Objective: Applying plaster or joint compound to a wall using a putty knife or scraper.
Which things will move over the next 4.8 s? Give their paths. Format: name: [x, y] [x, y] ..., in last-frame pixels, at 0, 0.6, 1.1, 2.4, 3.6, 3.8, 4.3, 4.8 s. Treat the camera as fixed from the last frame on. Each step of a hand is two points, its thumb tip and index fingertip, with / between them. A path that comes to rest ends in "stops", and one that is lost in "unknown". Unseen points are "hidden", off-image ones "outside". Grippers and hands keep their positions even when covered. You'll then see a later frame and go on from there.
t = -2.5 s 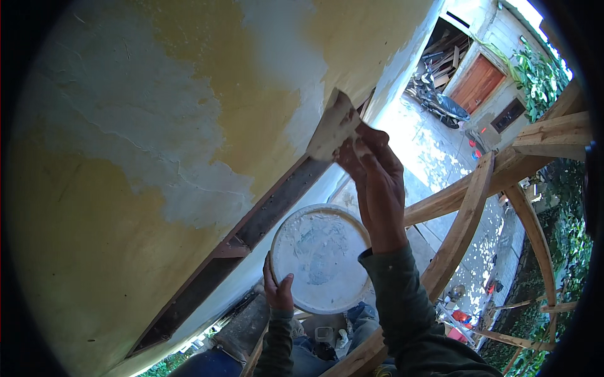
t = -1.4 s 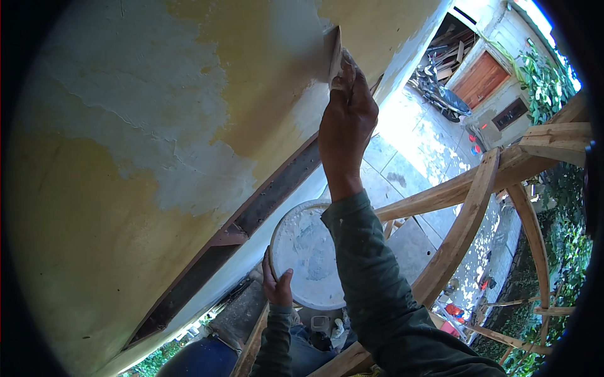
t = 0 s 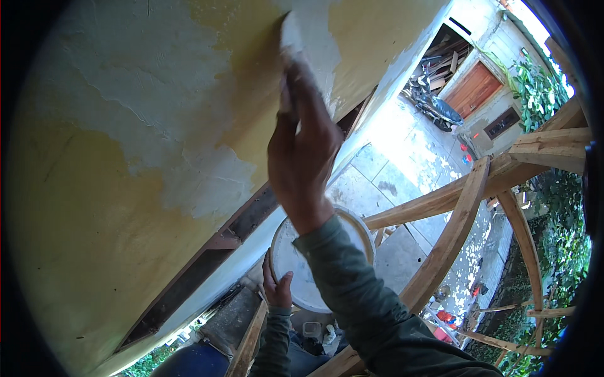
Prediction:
wide putty scraper: [291, 47] [286, 28] [387, 7] [267, 88] [326, 185] [321, 153] [250, 146] [300, 106]
round white bucket lid with plaster: [323, 258] [323, 259] [325, 263] [322, 263] [318, 268] [317, 267] [308, 267] [312, 273]
left hand: [289, 275]/[267, 252] [290, 275]/[269, 252] [293, 279]/[273, 254] [291, 278]/[272, 254] [287, 283]/[268, 259] [286, 282]/[267, 260] [277, 283]/[256, 261] [280, 289]/[261, 266]
right hand: [297, 94]/[298, 64] [277, 82]/[277, 38] [392, 14]/outside [306, 109]/[287, 87] [344, 196]/[337, 181] [328, 181]/[329, 158] [255, 183]/[244, 160] [305, 120]/[299, 101]

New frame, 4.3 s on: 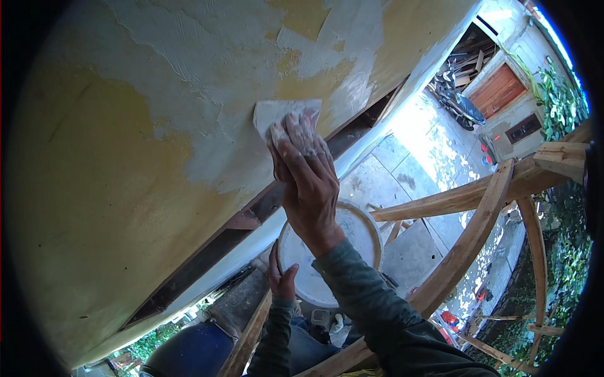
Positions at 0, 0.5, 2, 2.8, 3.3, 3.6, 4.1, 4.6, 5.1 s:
wide putty scraper: [287, 121] [345, 83] [291, 147] [387, 222] [360, 219] [342, 236] [364, 222] [349, 227] [353, 236]
round white bucket lid with plaster: [329, 254] [332, 260] [329, 262] [334, 252] [340, 249] [339, 250] [343, 251] [341, 252] [341, 256]
left hand: [296, 268]/[276, 244] [298, 275]/[280, 249] [296, 277]/[278, 251] [301, 268]/[281, 239] [309, 270]/[284, 240] [308, 271]/[283, 241] [311, 274]/[286, 243] stops
right hand: [289, 161]/[280, 135] [350, 98]/[344, 78] [296, 184]/[289, 157] [398, 238]/[396, 218] [372, 236]/[368, 219] [361, 248]/[351, 237] [377, 235]/[373, 220] [365, 245]/[355, 231] [368, 250]/[358, 237]

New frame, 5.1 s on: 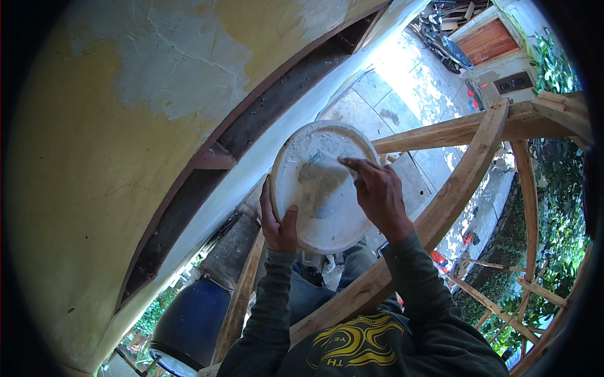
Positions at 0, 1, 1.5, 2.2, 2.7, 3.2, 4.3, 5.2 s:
wide putty scraper: [338, 162] [323, 127] [292, 69] [277, 63] [278, 69] [330, 130] [337, 155] [337, 140]
round white bucket lid with plaster: [327, 187] [311, 185] [301, 197] [304, 196] [302, 196] [305, 183] [321, 184] [321, 181]
left hand: [295, 211]/[266, 178] [277, 207]/[251, 178] [269, 215]/[245, 190] [271, 214]/[247, 190] [267, 213]/[245, 193] [272, 203]/[247, 175] [288, 205]/[261, 173] [292, 207]/[262, 174]
right hand: [357, 178]/[344, 163] [344, 141]/[332, 127] [290, 90]/[295, 73] [278, 93]/[283, 71] [268, 99]/[269, 73] [351, 153]/[338, 133] [357, 170]/[342, 153] [354, 159]/[343, 144]

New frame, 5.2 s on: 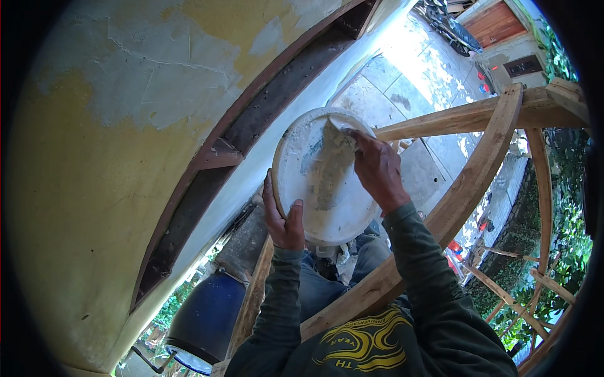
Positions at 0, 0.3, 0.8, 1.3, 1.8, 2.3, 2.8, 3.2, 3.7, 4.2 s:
wide putty scraper: [343, 132] [339, 139] [334, 171] [311, 59] [240, 102] [242, 70] [235, 62] [310, 33] [259, 61] [274, 32]
round white bucket lid with plaster: [328, 176] [322, 178] [321, 178] [313, 170] [311, 180] [311, 183] [313, 182] [315, 187] [314, 187] [319, 189]
left hand: [299, 205]/[267, 172] [293, 204]/[262, 173] [289, 201]/[260, 172] [277, 195]/[249, 168] [274, 201]/[250, 182] [276, 205]/[250, 182] [279, 204]/[254, 182] [281, 207]/[256, 183] stops
right hand: [363, 151]/[350, 136] [362, 157]/[346, 141] [359, 179]/[342, 167] [325, 80]/[320, 54] [263, 128]/[254, 101] [263, 96]/[259, 68] [256, 105]/[250, 66] [315, 56]/[314, 29] [284, 84]/[276, 60] [287, 70]/[277, 43]

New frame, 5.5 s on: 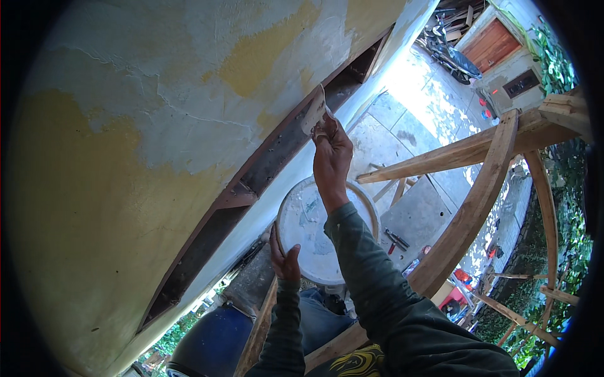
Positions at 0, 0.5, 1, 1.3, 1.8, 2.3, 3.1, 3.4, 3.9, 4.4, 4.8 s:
wide putty scraper: [317, 114] [291, 140] [309, 119] [304, 100] [320, 95] [283, 160] [364, 183] [375, 191] [369, 190] [353, 184] [335, 202]
round white bucket lid with plaster: [327, 230] [327, 233] [327, 234] [329, 233] [329, 232] [334, 231] [340, 218] [340, 218] [336, 220] stops
left hand: [297, 248]/[274, 224] [296, 250]/[273, 228] [296, 250]/[273, 229] [298, 248]/[275, 227] [299, 248]/[277, 226] [302, 245]/[280, 224] [310, 246]/[281, 214] [311, 248]/[281, 218] [310, 251]/[280, 223] [310, 248]/[280, 220] [309, 245]/[281, 216]
right hand: [322, 130]/[319, 113] [301, 142]/[294, 136] [315, 140]/[316, 119] [304, 126]/[307, 106] [323, 123]/[327, 97] [299, 189]/[294, 167] [379, 195]/[372, 179] [387, 201]/[383, 187] [381, 187]/[377, 179] [367, 191]/[358, 176] [361, 211]/[348, 200]

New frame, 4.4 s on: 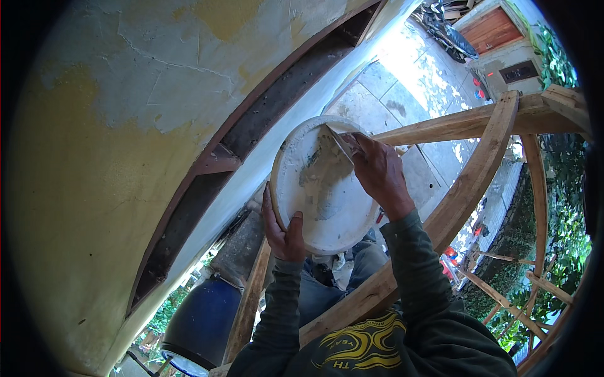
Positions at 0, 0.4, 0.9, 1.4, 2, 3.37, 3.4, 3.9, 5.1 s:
wide putty scraper: [345, 146] [326, 164] [349, 75] [244, 62] [267, 51] [302, 19] [296, 10] [387, 135] [408, 176]
round white bucket lid with plaster: [327, 185] [324, 188] [322, 167] [315, 181] [318, 186] [325, 195] [325, 195] [311, 202] [297, 217]
left hand: [298, 215]/[266, 184] [297, 211]/[266, 180] [283, 192]/[255, 163] [281, 202]/[255, 179] [283, 207]/[256, 181] [292, 212]/[266, 188] [291, 211]/[266, 188] [279, 226]/[252, 201] [263, 259]/[240, 239]
right hand: [361, 154]/[351, 137] [354, 175]/[340, 162] [380, 91]/[364, 68] [263, 103]/[255, 69] [290, 74]/[291, 42] [303, 57]/[314, 19] [291, 60]/[297, 20] [408, 156]/[403, 136] [435, 187]/[426, 172]

